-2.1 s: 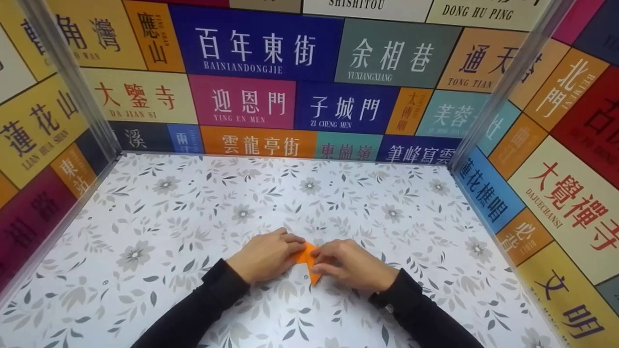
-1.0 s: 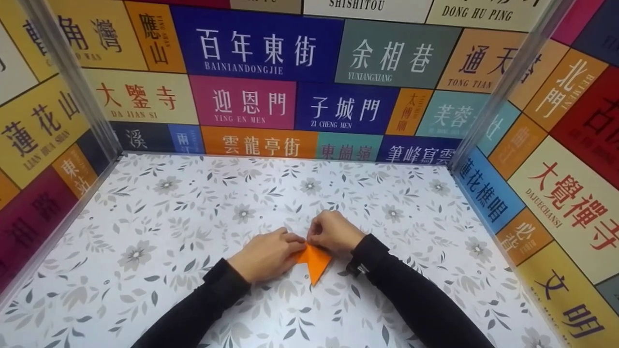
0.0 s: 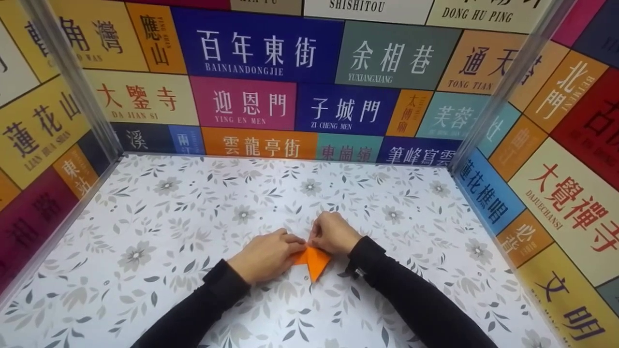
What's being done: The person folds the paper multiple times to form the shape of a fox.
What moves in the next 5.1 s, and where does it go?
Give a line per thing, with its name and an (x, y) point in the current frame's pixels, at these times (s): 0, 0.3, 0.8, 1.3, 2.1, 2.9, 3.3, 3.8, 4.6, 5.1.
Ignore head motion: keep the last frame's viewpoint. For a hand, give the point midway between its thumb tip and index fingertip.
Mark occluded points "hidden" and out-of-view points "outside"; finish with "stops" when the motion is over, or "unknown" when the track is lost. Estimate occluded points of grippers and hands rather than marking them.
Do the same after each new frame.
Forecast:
orange origami paper: (312, 259) (313, 259) (313, 260) (314, 260) (314, 260) (314, 258) (312, 256) (300, 252) stops
left hand: (309, 247) (309, 248) (308, 247) (308, 247) (310, 248) (314, 245) (308, 245) (278, 240) (271, 240) (272, 240)
right hand: (318, 238) (322, 241) (329, 245) (337, 250) (340, 252) (327, 247) stops

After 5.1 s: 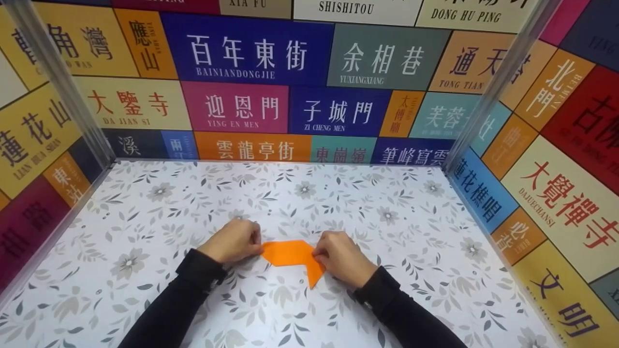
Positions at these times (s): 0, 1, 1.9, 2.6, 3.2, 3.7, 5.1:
orange origami paper: (295, 255) (295, 255) (301, 256) (307, 259) (306, 258) (304, 258) (306, 264)
left hand: (266, 244) (274, 239) (292, 249) (301, 261) (300, 246) (296, 241) (308, 269)

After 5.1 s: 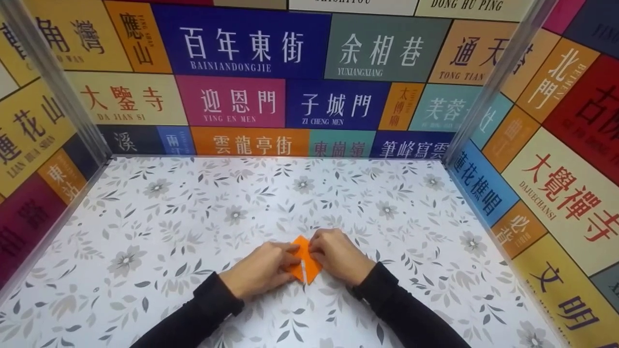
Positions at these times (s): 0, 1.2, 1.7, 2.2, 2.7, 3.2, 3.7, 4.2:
left hand: (306, 265) (305, 264) (304, 264) (303, 264) (304, 266) (304, 266) (299, 257) (300, 236)

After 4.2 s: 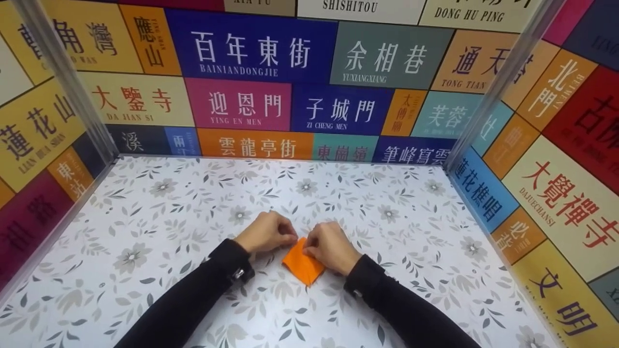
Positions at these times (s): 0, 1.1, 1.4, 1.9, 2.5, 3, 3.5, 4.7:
left hand: (303, 237) (304, 235) (301, 238) (297, 244) (287, 256) (284, 257) (283, 257) (314, 272)

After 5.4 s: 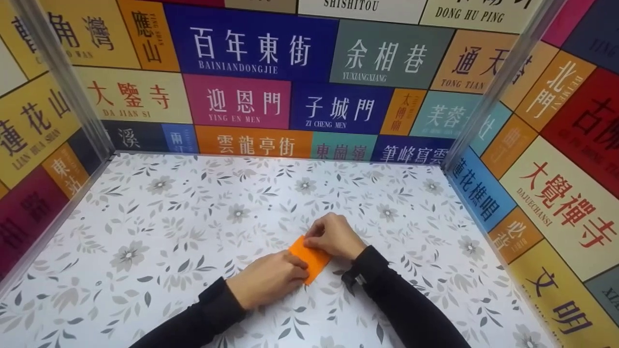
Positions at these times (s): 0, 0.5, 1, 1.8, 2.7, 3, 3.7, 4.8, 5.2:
orange origami paper: (309, 258) (309, 258) (308, 259) (309, 258) (308, 253) (306, 245) (307, 214) (297, 231) (296, 240)
left hand: (313, 275) (313, 275) (313, 275) (312, 274) (312, 272) (310, 265) (295, 241) (275, 224) (279, 231)
right hand: (311, 237) (311, 232) (310, 233) (310, 230) (311, 226) (315, 216) (319, 194) (310, 229) (309, 254)

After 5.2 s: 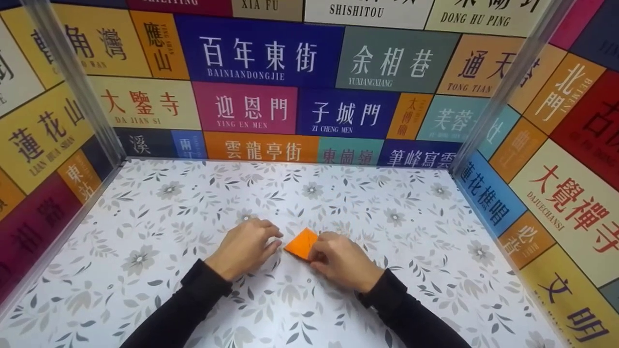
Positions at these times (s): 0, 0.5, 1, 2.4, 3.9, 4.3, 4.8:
left hand: (287, 235) (288, 240) (293, 241) (309, 253) (307, 251) (294, 240) (292, 238)
right hand: (316, 259) (315, 266) (318, 258) (327, 251) stops

